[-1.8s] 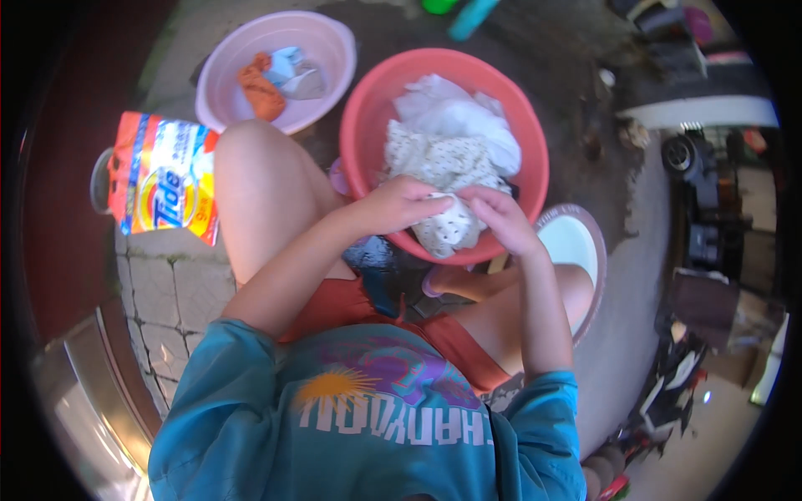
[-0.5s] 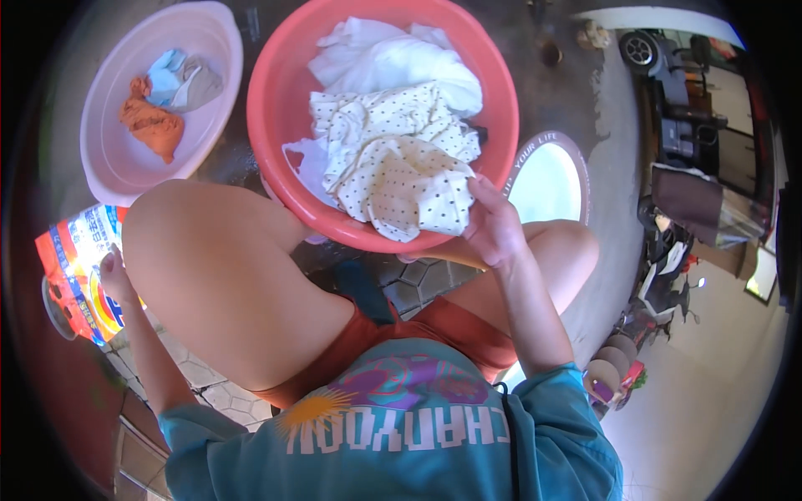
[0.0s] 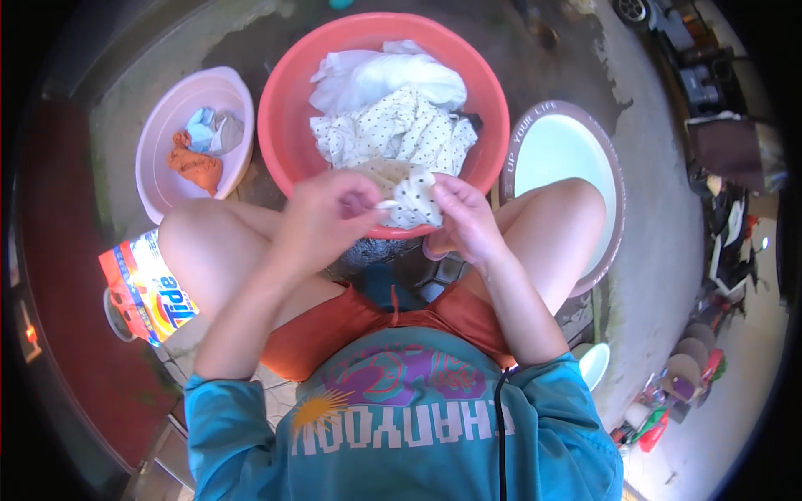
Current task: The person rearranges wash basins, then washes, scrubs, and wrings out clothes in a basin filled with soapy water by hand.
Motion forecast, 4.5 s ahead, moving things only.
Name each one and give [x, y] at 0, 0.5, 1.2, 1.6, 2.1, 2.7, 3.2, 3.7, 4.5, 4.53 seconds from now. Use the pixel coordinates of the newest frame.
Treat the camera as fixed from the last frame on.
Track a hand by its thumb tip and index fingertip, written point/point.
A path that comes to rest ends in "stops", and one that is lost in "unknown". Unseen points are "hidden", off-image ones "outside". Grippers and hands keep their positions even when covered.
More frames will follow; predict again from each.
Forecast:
white polka-dot garment: [395, 153] [430, 153] [405, 146] [403, 144] [402, 138] [393, 140] [390, 136] [386, 139] stops
small white soap sliver: [386, 204] [411, 191] hidden hidden hidden hidden hidden hidden hidden hidden
left hand: [370, 214]/[363, 199] [390, 185]/[398, 167] [385, 149]/[399, 155] [373, 143]/[404, 147] [375, 141]/[399, 145] [369, 135]/[388, 140] [373, 134]/[390, 143] [380, 142]/[398, 152] stops
right hand: [434, 188]/[417, 180] [399, 195]/[395, 183] [413, 184]/[414, 168] [408, 183]/[414, 189] [394, 188]/[406, 190] [397, 154]/[406, 174] [378, 154]/[392, 169] [387, 150]/[396, 164] stops

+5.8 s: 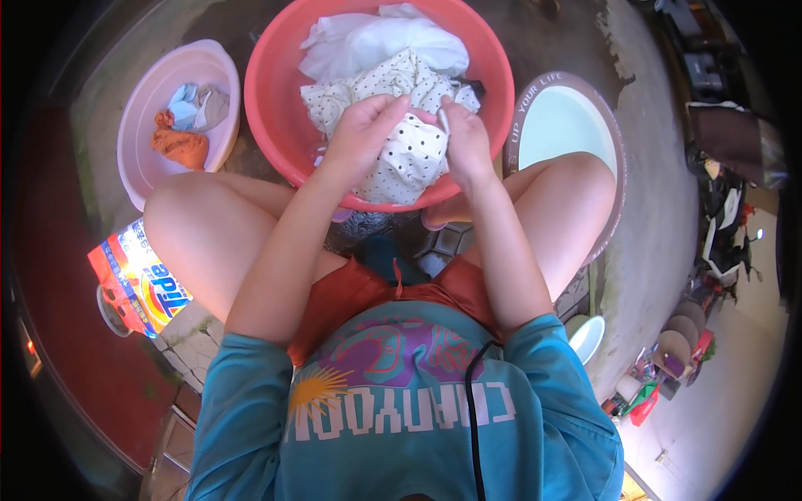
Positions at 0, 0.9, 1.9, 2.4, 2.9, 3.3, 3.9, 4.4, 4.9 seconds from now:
white polka-dot garment: [395, 125] [391, 108] [387, 107] [391, 107] [383, 109] [395, 124] [407, 125] [389, 105] [384, 107]
small white soap sliver: [444, 120] hidden hidden hidden hidden [443, 109] [476, 115] hidden hidden
left hand: [403, 97]/[415, 113] [389, 101]/[407, 113] [389, 107]/[406, 116] [388, 113]/[404, 124] [386, 107]/[404, 113] [400, 100]/[418, 114] [398, 103]/[396, 108] [366, 99]/[391, 107] [369, 105]/[392, 114]
right hand: [446, 98]/[437, 120] [407, 106]/[417, 126] [385, 124]/[395, 137] [378, 134]/[389, 144] [391, 116]/[398, 129] [444, 84]/[431, 107] [477, 85]/[466, 112] [371, 127]/[385, 139] [372, 131]/[386, 141]

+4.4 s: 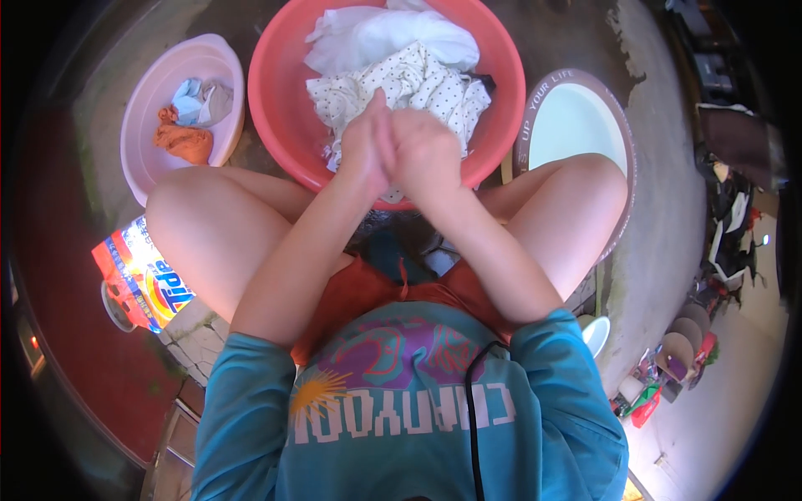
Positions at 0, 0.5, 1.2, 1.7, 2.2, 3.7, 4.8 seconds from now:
white polka-dot garment: [399, 100] [394, 102] [393, 103] [406, 117] [410, 119] [399, 100] [407, 121]
small white soap sliver: hidden hidden hidden [465, 108] hidden [410, 131] [476, 107]
left hand: [375, 93]/[400, 102] [378, 100]/[402, 110] [380, 96]/[403, 106] [418, 103]/[429, 118] [400, 86]/[416, 98] [387, 100]/[401, 109] [399, 98]/[394, 122]
right hand: [380, 124]/[395, 136] [381, 128]/[396, 138] [385, 123]/[401, 136] [465, 84]/[457, 98] [456, 86]/[444, 114] [383, 129]/[394, 134] [474, 85]/[483, 89]

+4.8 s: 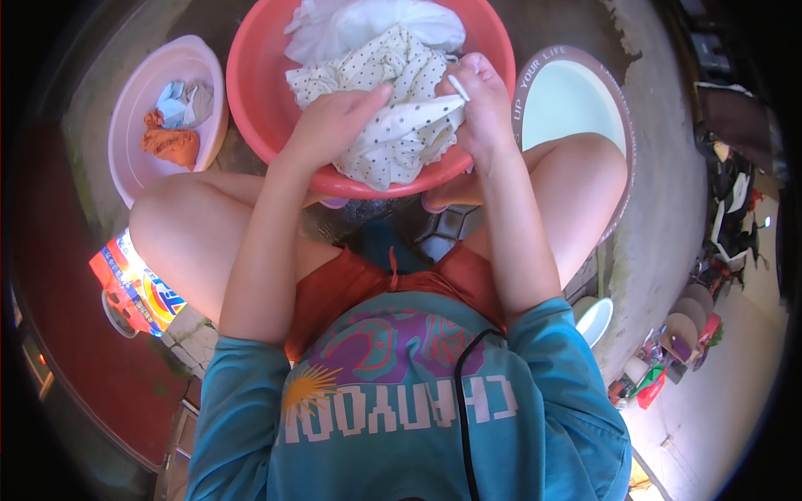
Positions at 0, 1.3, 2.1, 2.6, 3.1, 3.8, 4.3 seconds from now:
white polka-dot garment: [386, 106] [375, 94] [396, 111] [393, 103] [368, 97] stops
small white soap sliver: [459, 88] [397, 77] [532, 73] [526, 56] [400, 67] [412, 61] [450, 99]
left hand: [375, 84]/[374, 109] [376, 84]/[394, 91] [379, 112]/[374, 115] [370, 60]/[392, 66] [352, 67]/[374, 71] [365, 66]/[389, 70] [418, 116]/[410, 107]
right hand: [455, 64]/[464, 68] [379, 89]/[390, 84] [525, 54]/[533, 62] [500, 57]/[507, 64] [380, 82]/[388, 82] [394, 77]/[401, 76] [456, 70]/[467, 83]

